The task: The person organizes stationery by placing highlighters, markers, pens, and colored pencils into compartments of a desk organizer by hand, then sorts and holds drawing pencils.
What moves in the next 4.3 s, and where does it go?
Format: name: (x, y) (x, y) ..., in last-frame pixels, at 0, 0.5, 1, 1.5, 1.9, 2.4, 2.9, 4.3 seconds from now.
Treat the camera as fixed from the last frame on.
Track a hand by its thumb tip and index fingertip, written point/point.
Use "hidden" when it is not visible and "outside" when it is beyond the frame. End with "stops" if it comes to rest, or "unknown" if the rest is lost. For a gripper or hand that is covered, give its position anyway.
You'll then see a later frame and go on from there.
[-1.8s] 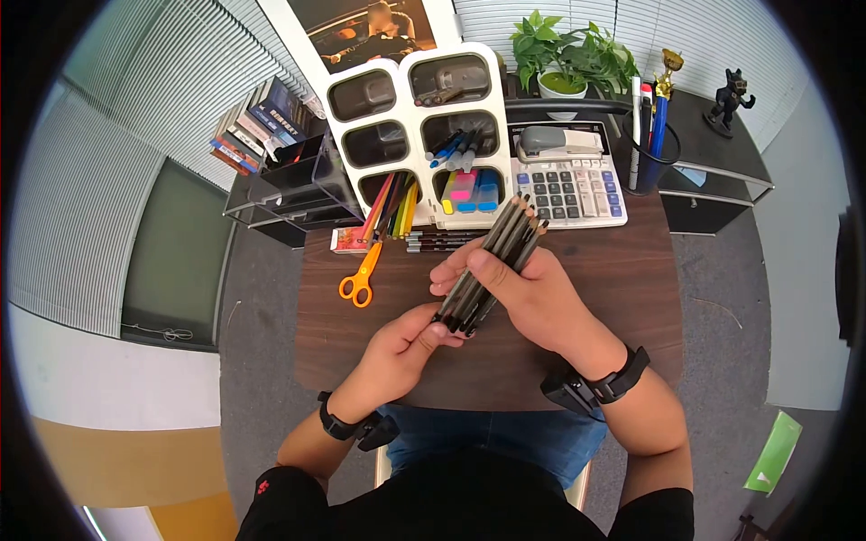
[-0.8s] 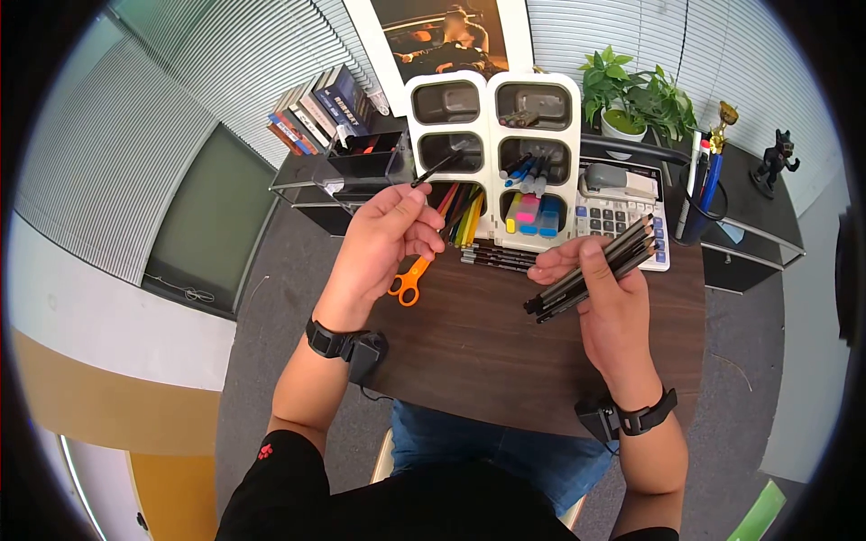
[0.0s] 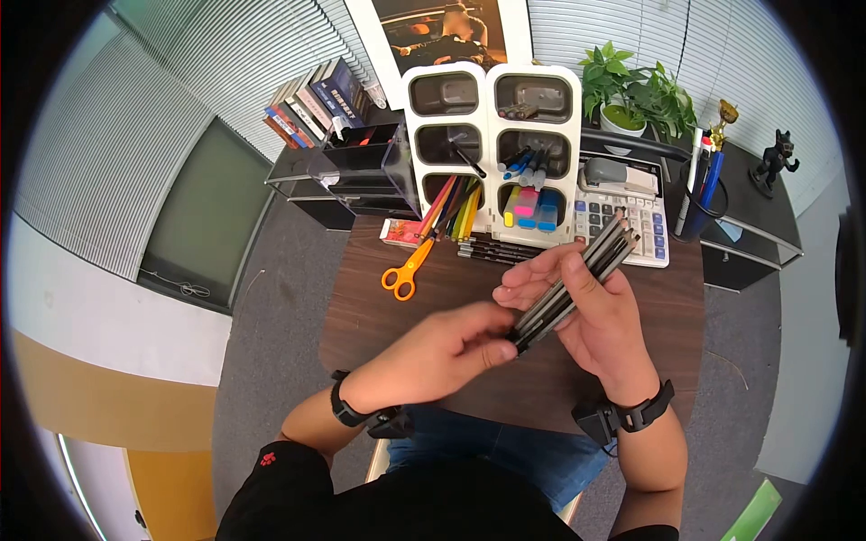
bunch of gray drawing pencils: (574, 284) (597, 267) (593, 266) (583, 280) (603, 268) (604, 264) (602, 265) (581, 283)
gray drawing pencil: (467, 160) (468, 162) (464, 168) (457, 186) (457, 186) (457, 186) (457, 186) hidden
gray drawing pencil: hidden hidden hidden hidden (479, 258) (402, 187) (441, 172) hidden
left hand: (508, 350)/(511, 321) (482, 186)/(472, 166) (469, 196)/(458, 168) (515, 353)/(512, 338) (427, 280)/(434, 275) (374, 237)/(378, 207) (428, 198)/(424, 180) (514, 352)/(512, 330)
right hand: (581, 250)/(540, 262) (610, 232)/(576, 242) (603, 233)/(571, 242) (599, 245)/(558, 257) (641, 222)/(587, 215) (639, 218)/(589, 211) (633, 221)/(585, 220) (611, 238)/(550, 251)

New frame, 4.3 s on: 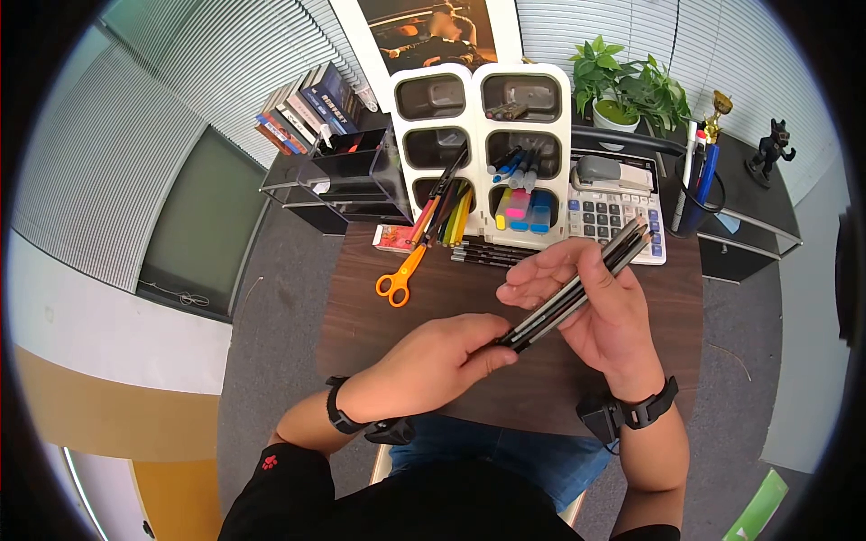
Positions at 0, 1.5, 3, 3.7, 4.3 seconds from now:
bunch of gray drawing pencils: (574, 288) (592, 280) (576, 297) hidden hidden
gray drawing pencil: hidden hidden (558, 295) (404, 265) (393, 188)
gray drawing pencil: hidden hidden (577, 299) (592, 284) (589, 286)
left hand: (508, 359)/(506, 336) (417, 203)/(418, 184) (487, 362)/(491, 342) (381, 290)/(384, 282) (365, 212)/(361, 208)
right hand: (603, 241)/(541, 256) (620, 226)/(560, 237) (590, 253)/(533, 265) (605, 242)/(539, 253) (600, 240)/(542, 252)

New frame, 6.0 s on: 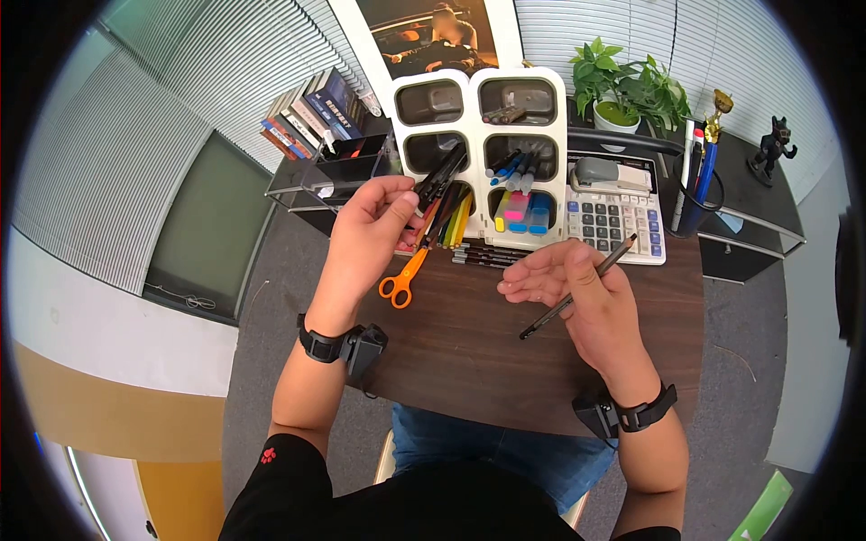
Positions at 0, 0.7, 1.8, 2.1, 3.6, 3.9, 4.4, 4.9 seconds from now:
bunch of dark brown drawing pencils: (494, 254) (494, 254) (494, 254) (494, 254) (502, 261) (503, 273) (506, 321) (501, 302)
gray drawing pencil: hidden (570, 300) (409, 191) (414, 176) hidden hidden hidden hidden
left hand: (408, 196)/(413, 185) (492, 355)/(500, 330) (374, 252)/(384, 229) (387, 213)/(394, 200) (493, 360)/(489, 357) (494, 359)/(490, 356) (488, 329)/(499, 297) (485, 325)/(484, 307)

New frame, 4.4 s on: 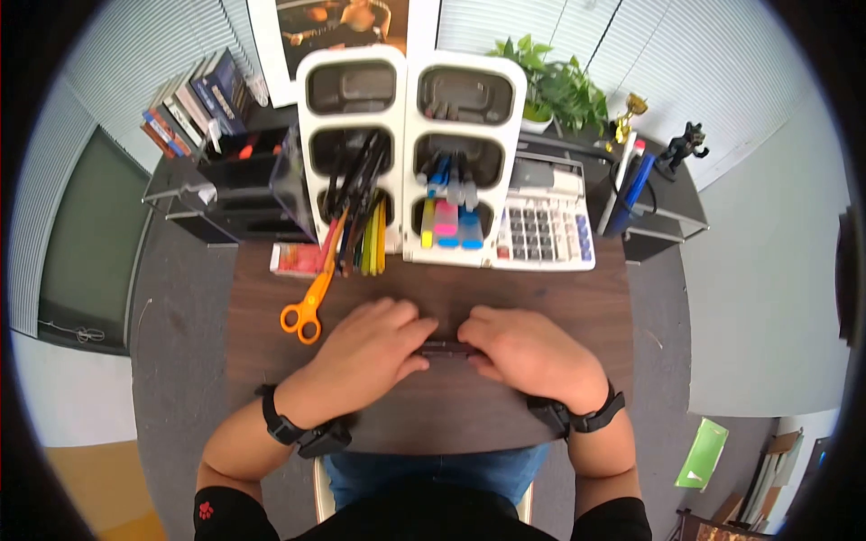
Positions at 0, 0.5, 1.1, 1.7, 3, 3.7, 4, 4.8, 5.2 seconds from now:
bunch of dark brown drawing pencils: (444, 349) (440, 332) (465, 346) (479, 325) (481, 319) (473, 322) stops
left hand: (424, 360)/(434, 323) (420, 357)/(416, 337) (450, 392)/(463, 375) (444, 398)/(464, 376) (443, 415)/(471, 362) (443, 412)/(471, 369) (446, 399)/(462, 380) (444, 395)/(458, 379) (442, 392)/(454, 379)
right hand: (483, 355)/(480, 342) (472, 340)/(467, 308) (449, 349)/(466, 358) (470, 312)/(464, 311) (473, 309)/(468, 315) (463, 317)/(458, 325) stops

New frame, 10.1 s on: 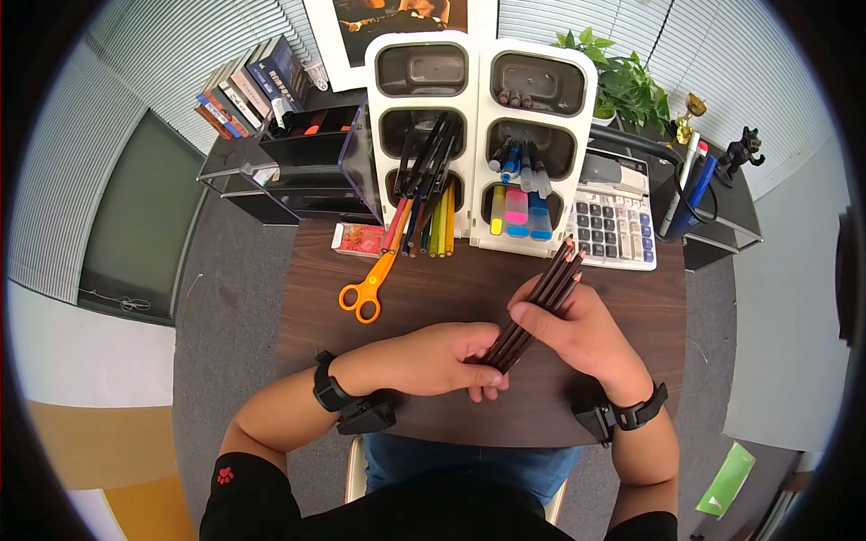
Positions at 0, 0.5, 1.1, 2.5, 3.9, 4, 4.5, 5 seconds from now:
left hand: (497, 379)/(508, 367) (498, 380)/(510, 366) (495, 379)/(509, 366) (666, 488)/(670, 472) (663, 487)/(668, 452) stops
right hand: (518, 308)/(514, 315) (519, 309)/(516, 318) (519, 308)/(513, 316) (531, 280)/(524, 296) (513, 305)/(505, 314) (512, 304)/(506, 315) (510, 309)/(504, 318) (509, 311)/(503, 319)

